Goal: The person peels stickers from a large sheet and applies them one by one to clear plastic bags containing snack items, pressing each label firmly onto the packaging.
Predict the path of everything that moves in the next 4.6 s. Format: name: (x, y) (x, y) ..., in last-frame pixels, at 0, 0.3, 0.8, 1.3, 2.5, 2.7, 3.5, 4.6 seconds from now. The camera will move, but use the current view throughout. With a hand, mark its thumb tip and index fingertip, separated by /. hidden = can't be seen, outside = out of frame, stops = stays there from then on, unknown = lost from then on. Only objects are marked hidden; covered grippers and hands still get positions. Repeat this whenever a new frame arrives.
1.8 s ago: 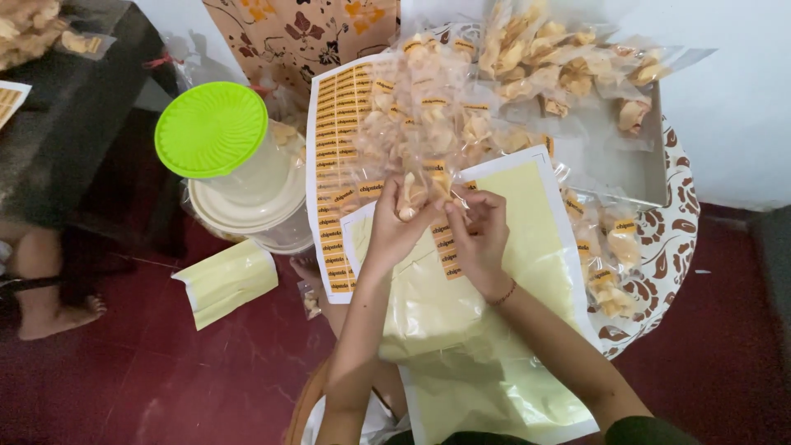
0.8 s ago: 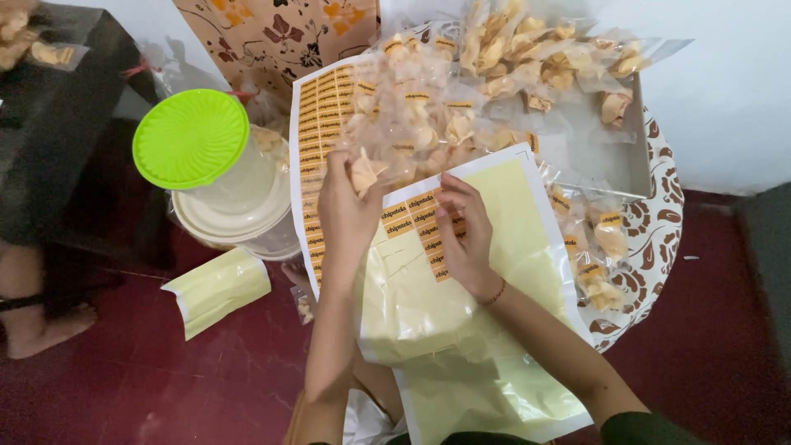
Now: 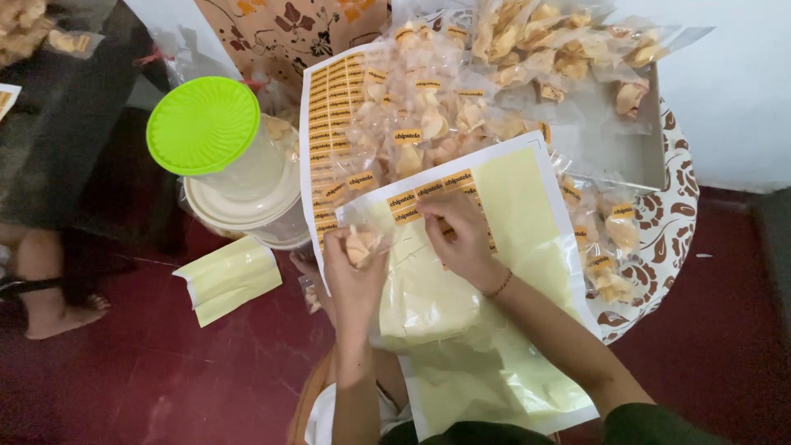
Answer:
clear plastic snack bag: (361, 241) (363, 198) (370, 208) (368, 211) (381, 222) (376, 222) (374, 236) (381, 239)
left hand: (388, 239)/(358, 232) (383, 206)/(360, 190) (387, 233)/(379, 203) (385, 234)/(386, 210) (403, 238)/(401, 216) (397, 239)/(395, 213) (394, 253)/(392, 229) (393, 256)/(397, 227)
right hand: (427, 210)/(414, 208) (427, 211)/(414, 212) (418, 219)/(408, 215) (403, 242)/(403, 237) (415, 235)/(412, 225) (414, 237)/(411, 234) (402, 257)/(405, 251) (405, 253)/(414, 247)

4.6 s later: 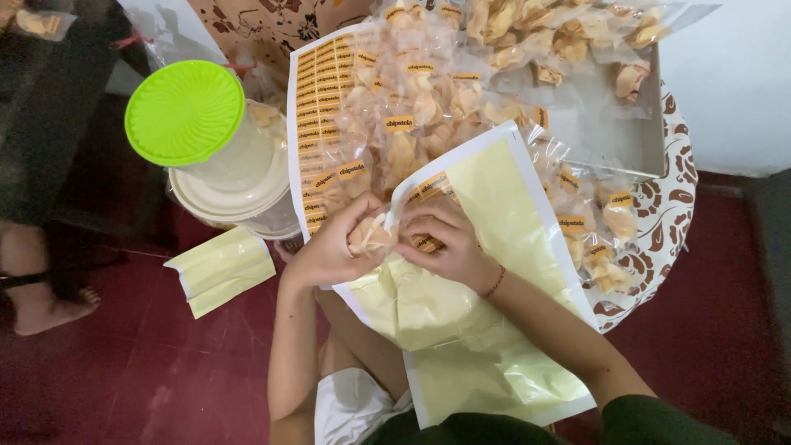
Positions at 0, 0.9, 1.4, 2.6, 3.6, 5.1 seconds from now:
clear plastic snack bag: (371, 231) (358, 226) (357, 219) (357, 219) (358, 216) (340, 200)
left hand: (384, 248)/(388, 218) (373, 241)/(367, 219) (375, 235)/(366, 213) (376, 230)/(365, 209) (380, 230)/(370, 218) (370, 222)/(338, 189)
right hand: (396, 245)/(405, 239) (402, 237)/(394, 232) (398, 237)/(389, 234) (401, 237)/(387, 230) (399, 240)/(390, 225) (420, 221)/(412, 220)

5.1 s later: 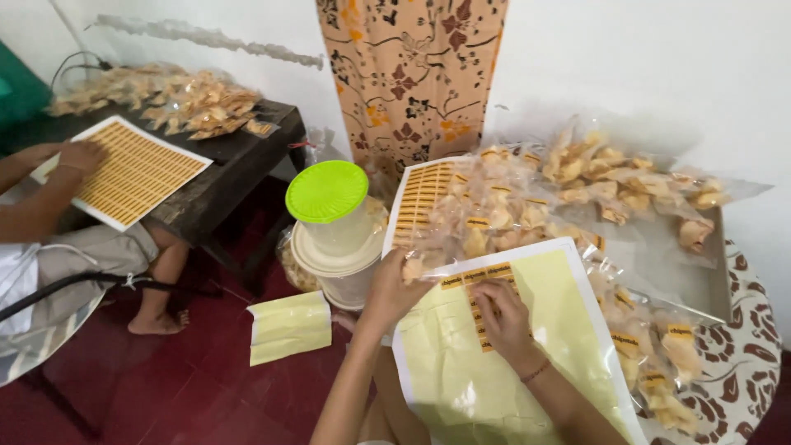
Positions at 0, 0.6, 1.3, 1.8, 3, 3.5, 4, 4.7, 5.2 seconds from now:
clear plastic snack bag: (420, 261) (426, 282) (468, 295) (460, 289) (444, 297) (436, 305) (436, 301) (443, 309) (444, 312)
orange chipstela sticker: (477, 286) (486, 286) (496, 269) (483, 267) (455, 298) (468, 282) (460, 291) (450, 304) (450, 306)
left hand: (438, 282)/(421, 253) (408, 270)/(437, 276) (468, 288)/(468, 278) (449, 281)/(456, 278) (448, 303)/(443, 289) (436, 305)/(433, 299) (440, 294)/(443, 278) (426, 289)/(449, 290) (427, 295)/(451, 289)
right hand: (478, 294)/(471, 290) (484, 288)/(490, 274) (505, 277)/(511, 274) (492, 274)/(491, 265) (463, 298)/(466, 299) (470, 287)/(468, 283) (472, 299)/(500, 260) (460, 308)/(474, 279) (459, 310)/(472, 277)

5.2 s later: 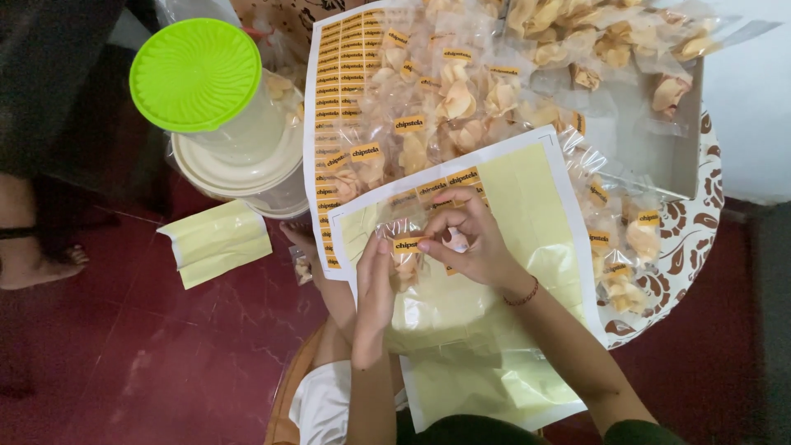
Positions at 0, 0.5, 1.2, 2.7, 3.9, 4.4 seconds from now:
clear plastic snack bag: (403, 255) (405, 254) (399, 255) (417, 265) (418, 269) (424, 236)
orange chipstela sticker: (409, 245) (411, 246) (398, 244) (421, 253) (420, 255) (426, 222)
left hand: (378, 236)/(407, 221) (392, 237)/(412, 229) (374, 236)/(392, 223) (401, 247)/(418, 234) (403, 250)/(416, 234) (418, 261)/(404, 237)
right hand: (421, 248)/(435, 203) (422, 248)/(431, 201) (444, 220)/(441, 199) (415, 266)/(412, 249) (434, 247)/(419, 263) (454, 220)/(438, 227)

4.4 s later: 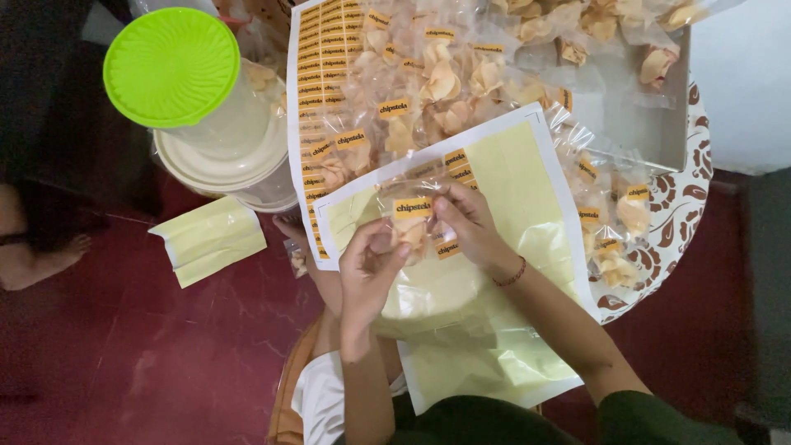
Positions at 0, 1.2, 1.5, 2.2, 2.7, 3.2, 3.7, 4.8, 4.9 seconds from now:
clear plastic snack bag: (412, 221) (427, 172) (461, 138) (471, 89) stops
orange chipstela sticker: (413, 206) (431, 150) (469, 116) (485, 75) stops
left hand: (406, 246)/(391, 222) (422, 240)/(400, 195) (433, 239)/(412, 191) (438, 238)/(437, 203) (439, 234)/(440, 201) (441, 234)/(445, 201) (447, 236)/(452, 203) (628, 99)/(616, 72) (622, 75)/(600, 56)
right hand: (440, 203)/(425, 211) (433, 202)/(447, 168) (457, 172)/(475, 148) (472, 151)/(475, 127) (460, 167)/(459, 135) (452, 172)/(447, 142) (463, 166)/(449, 156) (598, 146)/(589, 119) (600, 136)/(591, 104)

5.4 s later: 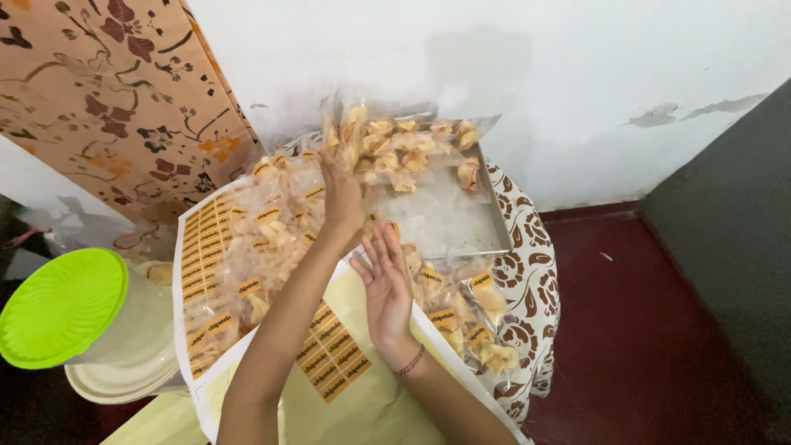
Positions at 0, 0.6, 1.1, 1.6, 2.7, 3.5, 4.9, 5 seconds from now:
large yellow backing sheet with a few orange stickers: (358, 396) (358, 396) (358, 396) (358, 396) (363, 392) (342, 383) (356, 399) (361, 404)
clear plastic snack bag: (352, 179) (347, 173) (326, 249) (287, 327) (226, 343) (238, 340) (230, 351) (226, 351)
left hand: (369, 189)/(361, 182) (356, 191)/(364, 185) (315, 273)/(323, 263) (267, 363)/(189, 335) (250, 362)/(218, 363) (237, 393)/(232, 370) (240, 394)/(233, 372) (244, 393)/(235, 366)
right hand: (387, 261)/(389, 226) (382, 262)/(385, 227) (361, 278)/(364, 238) (305, 350)/(305, 327) (270, 372)/(250, 363) (271, 381)/(254, 364) (258, 394)/(249, 386) (259, 392)/(250, 386)

